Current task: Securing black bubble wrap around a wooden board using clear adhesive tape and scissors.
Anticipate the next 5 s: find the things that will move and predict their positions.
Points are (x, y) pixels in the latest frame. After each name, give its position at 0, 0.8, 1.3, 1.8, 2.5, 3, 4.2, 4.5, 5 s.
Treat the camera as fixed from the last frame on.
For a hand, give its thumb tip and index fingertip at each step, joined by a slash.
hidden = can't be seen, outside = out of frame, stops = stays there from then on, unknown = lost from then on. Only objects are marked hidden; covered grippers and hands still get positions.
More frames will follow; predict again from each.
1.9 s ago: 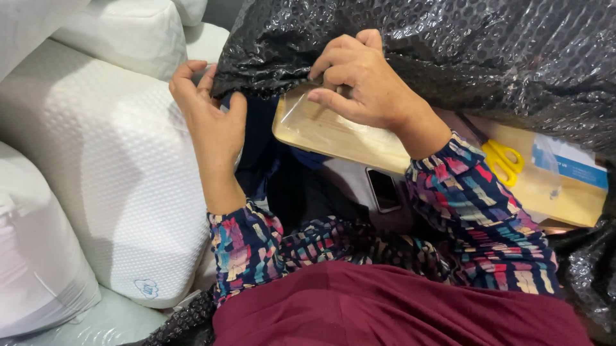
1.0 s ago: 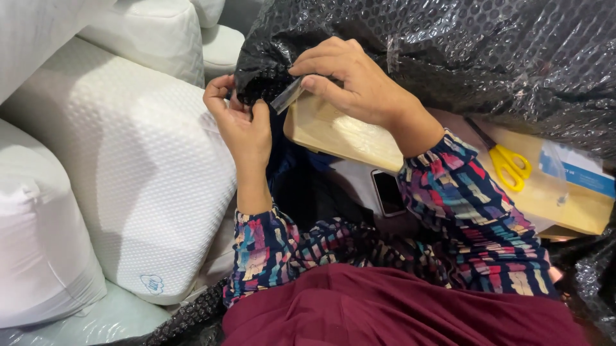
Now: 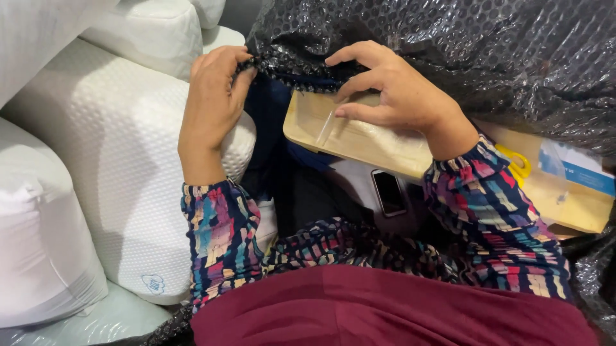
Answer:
strip of clear tape: (327, 127) (357, 86) (311, 109) (277, 126) (352, 101) (342, 68) (300, 33) (288, 24) (290, 36)
left hand: (252, 72)/(254, 58) (243, 24)/(242, 26) (238, 43)/(248, 36) (244, 70)/(250, 38) (277, 45)/(271, 34) (272, 29)/(271, 34) (280, 29)/(271, 33) (283, 32)/(274, 35) (285, 33)/(275, 37)
right hand: (340, 113)/(341, 103) (367, 77)/(373, 74) (321, 104)/(319, 83) (287, 115)/(283, 93) (361, 84)/(364, 83) (355, 60)/(355, 60) unknown

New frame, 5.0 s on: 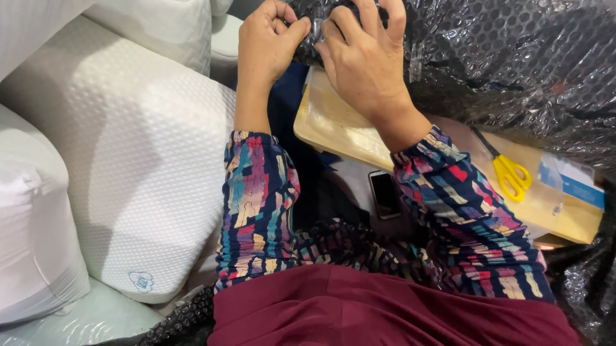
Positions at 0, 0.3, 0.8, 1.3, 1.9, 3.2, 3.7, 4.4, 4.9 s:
black bubble wrap: (479, 62) (480, 62) (482, 64) (479, 60) (469, 69) (509, 80) (510, 69) (563, 74) outside
left hand: (306, 25)/(295, 28) (306, 26)/(296, 28) (304, 26)/(294, 27) (298, 28)/(284, 19) (259, 19)/(256, 11) (411, 72)/(406, 63) (531, 144)/(552, 119) outside outside
right hand: (321, 38)/(326, 22) (312, 65)/(322, 30) (317, 76)/(319, 42) (332, 37)/(330, 5) (362, 115)/(357, 91) (509, 136)/(524, 127) (613, 165)/outside outside outside

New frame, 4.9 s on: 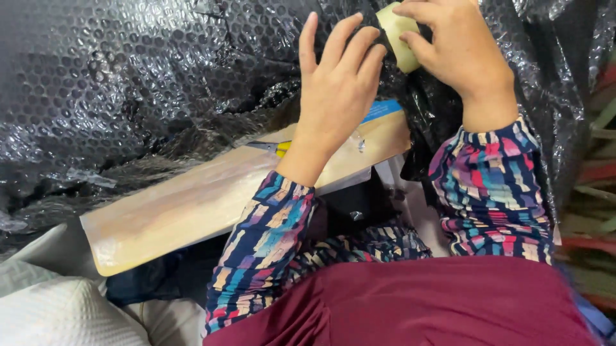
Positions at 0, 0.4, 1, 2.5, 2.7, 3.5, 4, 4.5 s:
roll of clear tape: (401, 37) (403, 37) (416, 58) (226, 203) stops
left hand: (374, 57)/(377, 45) (406, 59)/(394, 51) (405, 98)/(379, 31) (247, 213)/(215, 187) (248, 214)/(216, 188) (247, 218)/(196, 205) (241, 213)/(195, 200) (243, 216)/(221, 208)
right hand: (409, 39)/(401, 10) (409, 21)/(408, 17) (431, 26)/(438, 18) (224, 196)/(219, 195) (224, 192)/(222, 192) (215, 187)/(217, 186) (218, 185)/(219, 184) (220, 183)/(221, 183)

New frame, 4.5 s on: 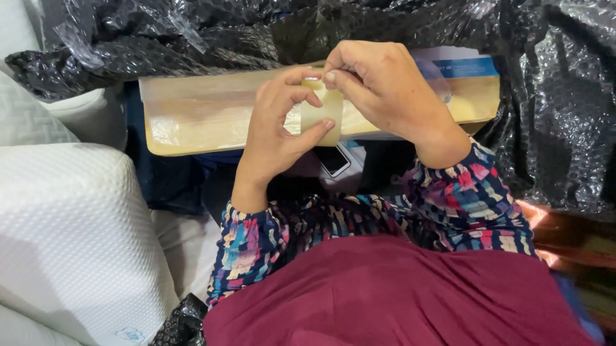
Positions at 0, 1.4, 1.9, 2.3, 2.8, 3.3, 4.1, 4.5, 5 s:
left hand: (333, 131)/(318, 112) (324, 115)/(323, 93) (328, 120)/(327, 98) (330, 121)/(329, 94) (332, 120)/(331, 88) (333, 123)/(303, 117) (334, 130)/(319, 127) (332, 130)/(329, 82) (333, 133)/(326, 75)
right hand: (332, 83)/(333, 83) (389, 103)/(398, 87) (335, 98)/(327, 83) (336, 100)/(337, 93) (337, 89)/(337, 86) (334, 95)/(333, 88) (338, 87)/(333, 86) stops

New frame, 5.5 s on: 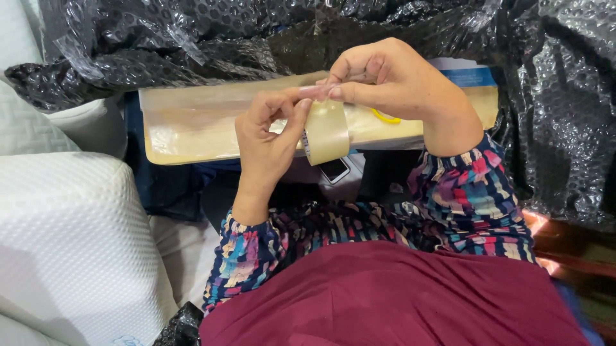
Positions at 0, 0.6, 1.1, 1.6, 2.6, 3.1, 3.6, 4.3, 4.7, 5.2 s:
roll of clear tape: (325, 129) (321, 132) (321, 134) (316, 123) (313, 123) (311, 123) (316, 121) stops
yellow-handled scissors: (382, 112) (382, 112) (382, 112) (375, 95) (383, 109) (363, 132) (411, 110) (396, 104) stops
left hand: (308, 108)/(298, 116) (320, 116)/(322, 89) (327, 119)/(325, 93) (321, 108)/(316, 84) (321, 103)/(314, 81) (321, 100)/(312, 77) (323, 103)/(320, 79) stops
right hand: (337, 95)/(334, 98) (337, 103)/(332, 98) (351, 115)/(336, 91) (390, 111)/(397, 99) (397, 129)/(384, 106) (376, 154)/(361, 123) (426, 140)/(400, 104) (412, 135)/(386, 102) (410, 131)/(383, 103) (408, 133)/(382, 105)

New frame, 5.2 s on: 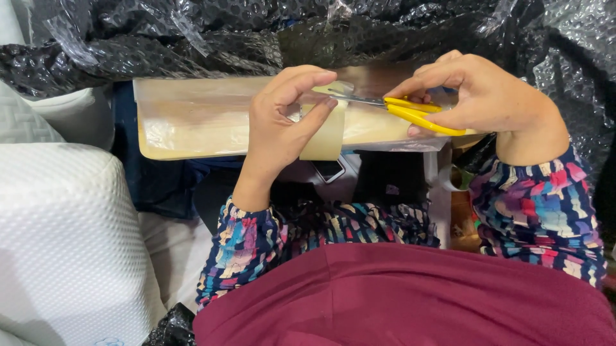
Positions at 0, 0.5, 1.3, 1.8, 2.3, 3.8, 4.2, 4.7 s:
yellow-handled scissors: (398, 106) (400, 106) (401, 106) (399, 106) (399, 109) (394, 109) (388, 108) (384, 104)
right hand: (412, 135)/(387, 106) (415, 127)/(392, 103) (418, 122)/(394, 102) (414, 130)/(390, 103) (416, 132)/(389, 105) (410, 132)/(385, 105) (407, 127)/(380, 104) (405, 117)/(378, 98)

